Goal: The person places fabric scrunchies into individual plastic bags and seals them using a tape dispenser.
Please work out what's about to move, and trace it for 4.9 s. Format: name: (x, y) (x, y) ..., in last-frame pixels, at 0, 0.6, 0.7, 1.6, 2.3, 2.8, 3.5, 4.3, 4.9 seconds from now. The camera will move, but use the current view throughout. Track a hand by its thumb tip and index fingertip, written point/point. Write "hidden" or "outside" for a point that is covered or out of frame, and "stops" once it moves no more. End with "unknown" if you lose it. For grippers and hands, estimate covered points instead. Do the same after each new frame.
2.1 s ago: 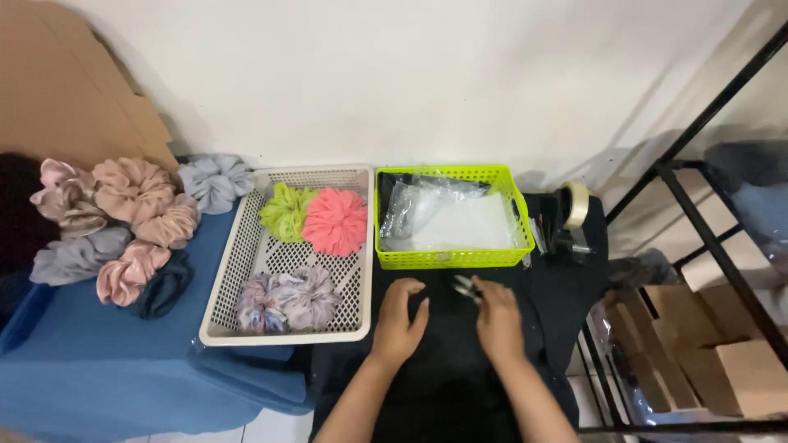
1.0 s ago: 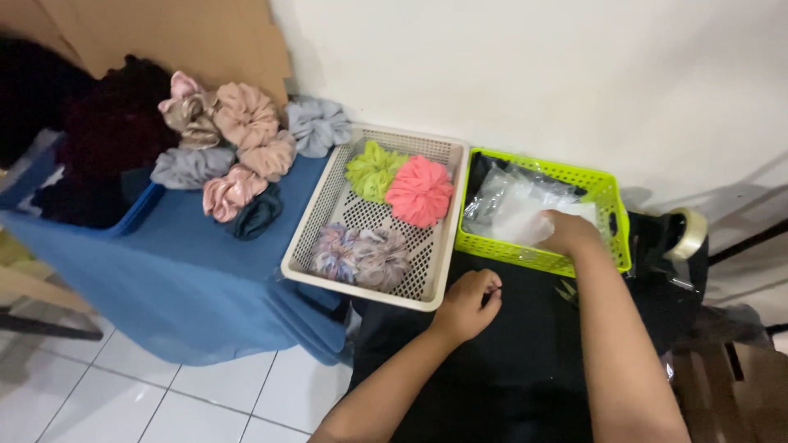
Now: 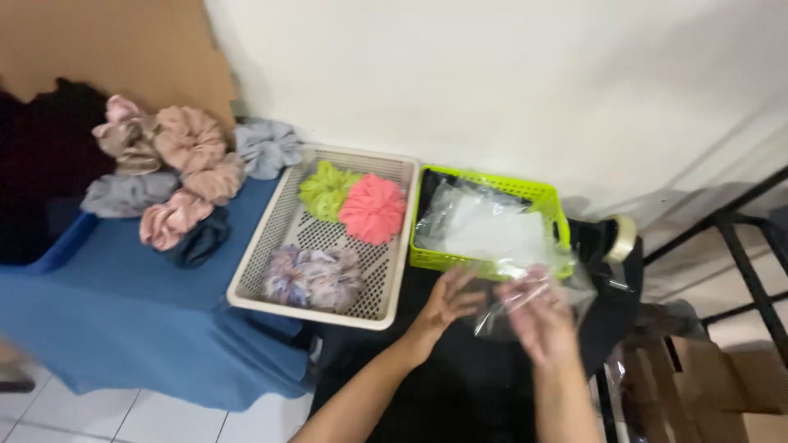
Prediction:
clear plastic bag: (532, 293) (505, 318) (508, 321) (500, 310) (449, 324) (454, 334) (516, 320) (478, 310) (450, 302)
coral pink scrunchie: (373, 208) (373, 208) (373, 208) (373, 208) (373, 208) (371, 205) (677, 295) (537, 321) (530, 337)
left hand: (446, 316)/(459, 268) (461, 305)/(464, 298) (465, 307)/(455, 291) (460, 323)/(466, 304) (414, 365)/(420, 371) (423, 363)/(446, 350) (477, 307)/(495, 288) (495, 322)/(507, 299) (496, 329)/(510, 312)
right hand: (534, 302)/(531, 271) (566, 336)/(565, 326) (570, 338)/(567, 325) (521, 317)/(518, 316) (411, 197)/(401, 184) (393, 198)/(385, 189) (579, 298)/(580, 267) (540, 330)/(544, 306) (526, 354)/(542, 299)

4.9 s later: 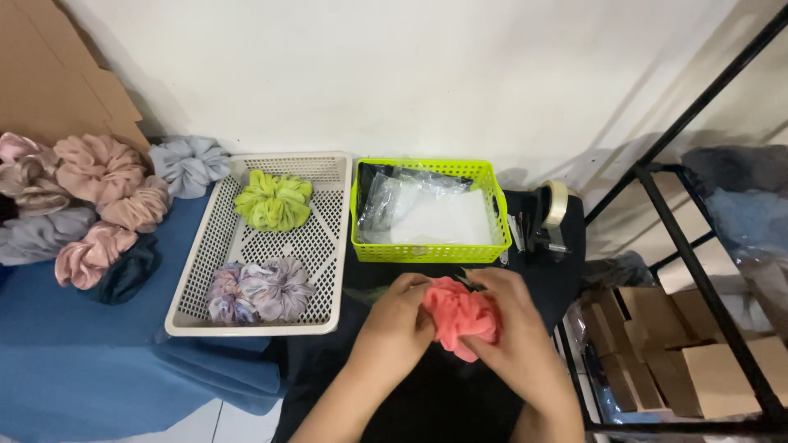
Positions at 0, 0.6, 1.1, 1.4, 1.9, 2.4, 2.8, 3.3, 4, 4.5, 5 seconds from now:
clear plastic bag: (384, 295) (395, 291) (409, 291) (456, 310) (459, 322) (471, 327) (477, 329) (480, 340) (430, 291) (472, 286) (458, 301)
coral pink scrunchie: (461, 316) (400, 295) (408, 295) (454, 312) (452, 321) (437, 324) (448, 328) (450, 336) (415, 299) (455, 297) (455, 312)
left hand: (432, 315)/(444, 295) (448, 331)/(458, 292) (489, 347)/(493, 310) (412, 322)/(400, 246) (421, 322)/(421, 282) (454, 333)/(453, 295) (454, 340)/(456, 300) (462, 350)/(466, 308) (414, 301)/(401, 267) (398, 303)/(377, 250) (430, 292)/(431, 281)
right hand: (459, 334)/(467, 278) (445, 337)/(435, 317) (450, 324)/(432, 298) (483, 322)/(482, 286) (539, 338)/(508, 320) (467, 337)/(444, 304) (511, 357)/(487, 342) (495, 350)/(476, 321) (526, 343)/(543, 261) (512, 284)/(507, 282) (493, 292)/(487, 288)

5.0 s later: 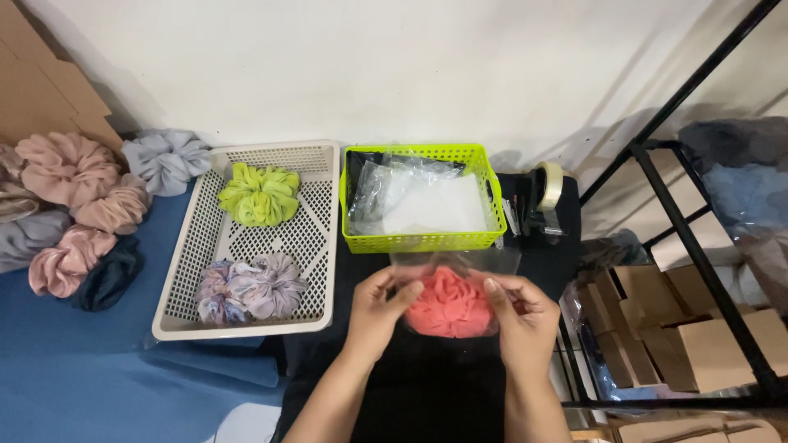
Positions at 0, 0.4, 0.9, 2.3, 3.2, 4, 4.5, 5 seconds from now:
clear plastic bag: (452, 293) (444, 290) (441, 286) (436, 322) (432, 312) (433, 310) stops
coral pink scrunchie: (449, 304) (439, 304) (436, 305) (436, 322) (436, 315) (437, 311) stops
left hand: (423, 285)/(423, 273) (405, 279)/(403, 290) (410, 274)/(406, 276) (397, 298)/(386, 303) (437, 322)/(434, 297) (438, 325)/(441, 297) (444, 323)/(443, 291) (446, 324)/(445, 296)
right hand: (487, 282)/(481, 278) (486, 285)/(489, 285) (483, 272)/(477, 268) (471, 342)/(463, 354) (439, 353)/(429, 354) (456, 326)/(451, 303) (456, 325)/(453, 300) (548, 263)/(544, 263)

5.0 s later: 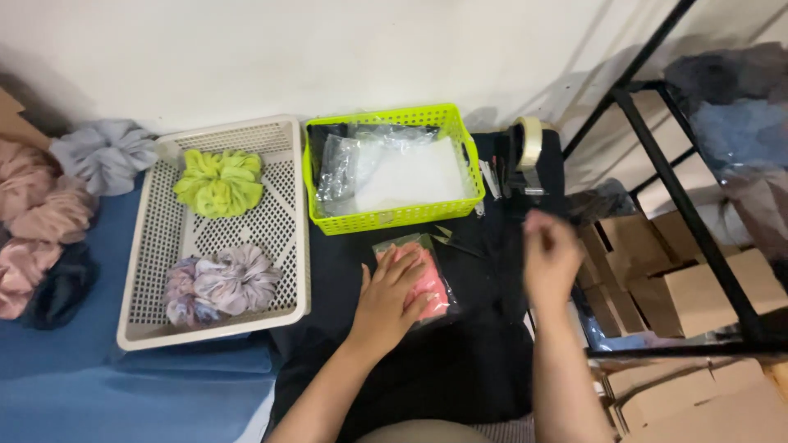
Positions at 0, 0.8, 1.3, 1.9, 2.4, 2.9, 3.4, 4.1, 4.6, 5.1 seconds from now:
strip of clear tape: hidden hidden (536, 172) (539, 179) (536, 187) (532, 201) (531, 206) (438, 265) (437, 267) hidden
right hand: (532, 225)/(527, 225) (538, 179)/(539, 194) (547, 175)/(541, 177) (550, 183)/(568, 183) (548, 198)/(560, 200) (535, 207)/(555, 206) (533, 205)/(553, 208) (437, 267)/(447, 255) (433, 266)/(445, 259) (452, 257)/(466, 250)

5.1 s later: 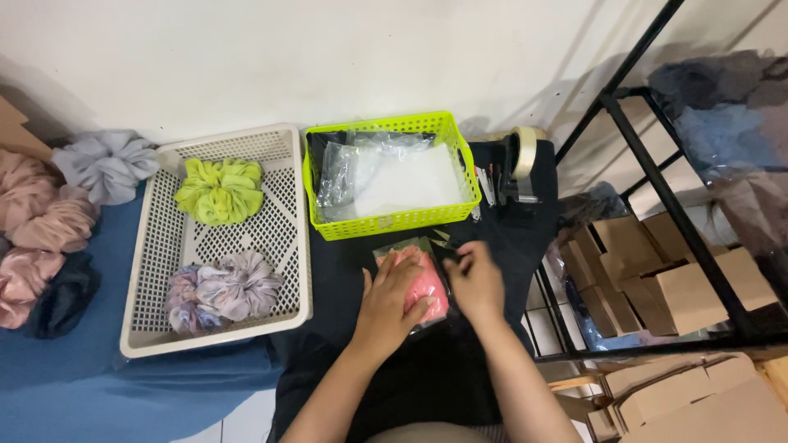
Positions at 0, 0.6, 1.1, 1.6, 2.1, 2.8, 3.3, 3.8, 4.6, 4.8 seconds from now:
clear plastic bag: (419, 283) (419, 286) (417, 277) (407, 280) (292, 263) (289, 197) (272, 200) stops
coral pink scrunchie: (421, 284) (420, 287) (418, 279) (407, 280) (291, 259) (289, 197) (272, 200) stops
black tape dispenser with tape roll: (521, 167) (520, 168) (518, 155) (510, 152) stops
clear plastic bag: hidden hidden hidden hidden hidden hidden (400, 178) (399, 170) (409, 262) (416, 263)
left hand: (432, 302)/(425, 272) (428, 303)/(425, 275) (428, 294)/(423, 269) (399, 288)/(377, 258) (309, 258)/(248, 234) (287, 186)/(294, 184) (266, 192)/(256, 160) (357, 304)/(358, 282) (342, 276)/(344, 274) (355, 292)/(349, 272)
right hand: (449, 261)/(463, 254) (507, 204)/(543, 201) (502, 198)/(551, 186) (420, 284)/(436, 260) (443, 281)/(435, 259) (468, 272)/(460, 261) (416, 198)/(420, 180) (431, 157)/(435, 153) (467, 250)/(484, 211) (479, 239)/(511, 217)

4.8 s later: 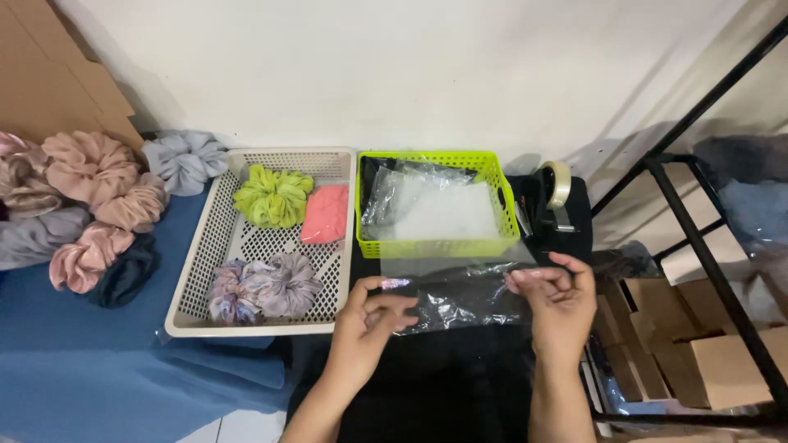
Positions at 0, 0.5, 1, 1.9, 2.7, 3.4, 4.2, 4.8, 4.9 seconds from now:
clear plastic bag: (456, 289) (452, 355) (448, 333) (420, 352) (422, 311) (492, 300) (485, 317) (460, 335) (468, 337)
lime green scrunchie: (273, 197) (273, 197) (273, 197) (268, 191) (452, 172) (594, 258) (560, 295) (519, 341) (512, 346)
left hand: (394, 308)/(390, 289) (449, 361)/(432, 276) (434, 339)/(423, 317) (410, 330)/(403, 311) (413, 328)/(400, 314) (453, 312)/(456, 299) (457, 328)/(456, 318) (446, 322)/(465, 308) (450, 325)/(469, 312)
right hand: (518, 276)/(552, 259) (511, 327)/(506, 279) (496, 299)/(501, 267) (284, 222)/(267, 205) (466, 180)/(469, 145) (601, 279)/(622, 243) (573, 306)/(570, 270) (532, 349)/(515, 328) (534, 354)/(514, 330)

